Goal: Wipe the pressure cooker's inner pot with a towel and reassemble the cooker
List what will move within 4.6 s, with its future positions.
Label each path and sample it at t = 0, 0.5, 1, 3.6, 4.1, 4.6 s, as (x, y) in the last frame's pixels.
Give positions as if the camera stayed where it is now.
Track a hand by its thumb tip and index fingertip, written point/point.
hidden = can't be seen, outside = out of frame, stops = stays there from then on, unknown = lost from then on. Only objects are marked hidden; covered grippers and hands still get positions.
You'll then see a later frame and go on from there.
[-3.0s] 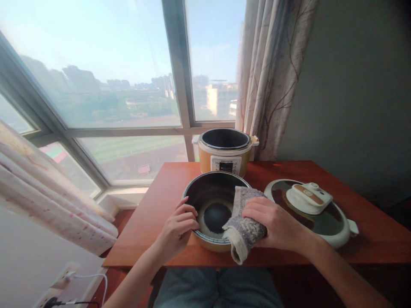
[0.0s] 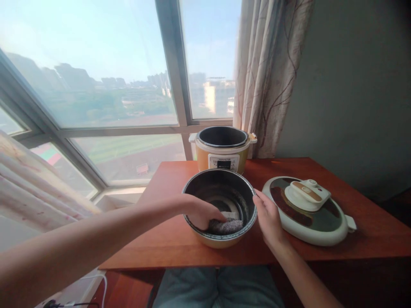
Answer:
yellow and black inner pot: (220, 208) (218, 210) (218, 211) (223, 216) (224, 212) (227, 212)
gray patterned towel: (226, 224) (231, 217) hidden (229, 217) (247, 208) (234, 228)
left hand: (209, 228)/(224, 228) (246, 219)/(244, 221) unknown
right hand: (254, 194)/(248, 189) (252, 194)/(247, 189) (253, 194)/(248, 188) (261, 210)/(260, 200) (260, 200)/(258, 192) (255, 188)/(252, 182)

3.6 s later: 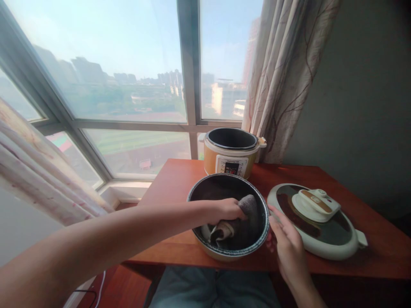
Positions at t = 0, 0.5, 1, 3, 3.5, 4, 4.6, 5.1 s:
yellow and black inner pot: (228, 217) (229, 214) (232, 214) (231, 213) (234, 211) (235, 224) (228, 221) (223, 209)
gray patterned towel: (234, 219) (253, 212) (240, 231) (244, 213) (260, 210) (259, 236) (243, 218) (246, 207)
left hand: (246, 222)/(247, 220) (250, 224)/(256, 216) (224, 234)/(233, 240) (261, 213)/(256, 214) (258, 228)/(256, 223) (253, 253)/(252, 248) (250, 198)/(251, 196) (244, 223)/(252, 212)
right hand: (269, 215)/(266, 205) (268, 205)/(264, 196) (263, 192)/(260, 186) (267, 217)/(269, 205) (273, 212)/(272, 202) (272, 205)/(271, 198) (266, 201)/(262, 194) (259, 197)/(258, 190)

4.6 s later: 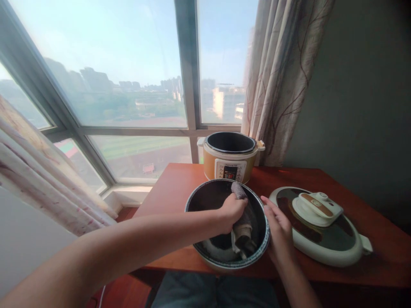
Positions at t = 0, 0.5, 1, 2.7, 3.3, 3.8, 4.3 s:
yellow and black inner pot: (227, 225) (222, 213) (228, 215) (230, 215) (230, 214) (236, 215) (234, 215)
gray patterned towel: (241, 222) (244, 211) (230, 232) (240, 229) (246, 214) (251, 229) (237, 232)
left hand: (249, 202)/(250, 200) (243, 227)/(251, 217) (209, 229)/(220, 241) (224, 231)/(236, 239) (254, 203)/(256, 199) (233, 233)/(246, 238) (218, 232)/(226, 242)
right hand: (264, 205)/(261, 198) (257, 201)/(257, 193) (258, 192)/(258, 187) (268, 212)/(268, 201) (267, 212)/(268, 202) (271, 204)/(270, 195) (261, 188)/(259, 185)

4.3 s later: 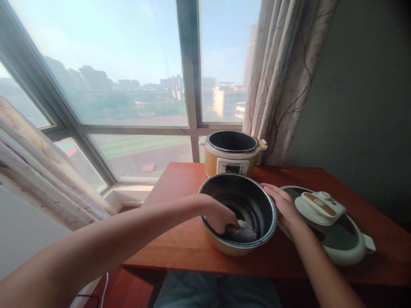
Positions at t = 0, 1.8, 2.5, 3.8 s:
yellow and black inner pot: (237, 215) (242, 222) (237, 219) (240, 216)
gray patterned towel: (240, 232) (242, 241) (249, 219) (234, 210)
left hand: (221, 232)/(229, 242) (224, 234)/(238, 242) (260, 211)/(262, 207) (229, 212)/(223, 214)
right hand: (264, 188)/(262, 185) (282, 219)/(279, 209) (272, 224)/(274, 210) (274, 208)/(274, 196)

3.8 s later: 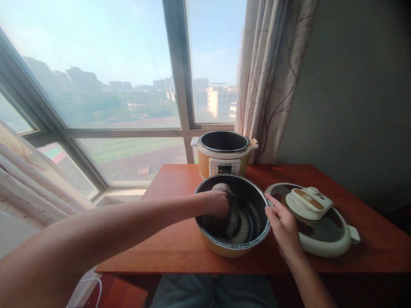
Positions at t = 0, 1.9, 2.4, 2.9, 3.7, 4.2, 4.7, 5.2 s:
gray patterned towel: (227, 210) (243, 215) (234, 213) (226, 210) (229, 215) (229, 214) (230, 213) (241, 218)
left hand: (223, 212)/(216, 215) (247, 218)/(247, 214) unknown

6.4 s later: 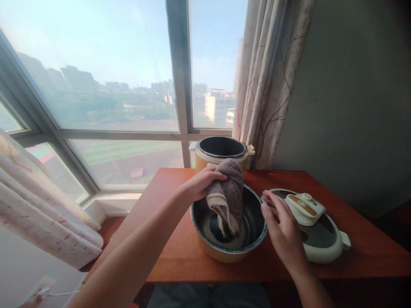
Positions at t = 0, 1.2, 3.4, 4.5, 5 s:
yellow and black inner pot: (229, 222) (228, 219) (213, 214) (216, 217) (219, 219)
gray patterned towel: (226, 195) (296, 206) (210, 204) (201, 179) (213, 214)
left hand: (229, 181)/(232, 176) (271, 265)/(250, 249) (201, 261)/(210, 248) (196, 264)/(202, 246) (199, 235)/(208, 230)
right hand: (263, 205)/(263, 191) (306, 201)/(297, 192) (204, 222)/(200, 192) (197, 186)/(192, 175) (207, 248)/(205, 205)

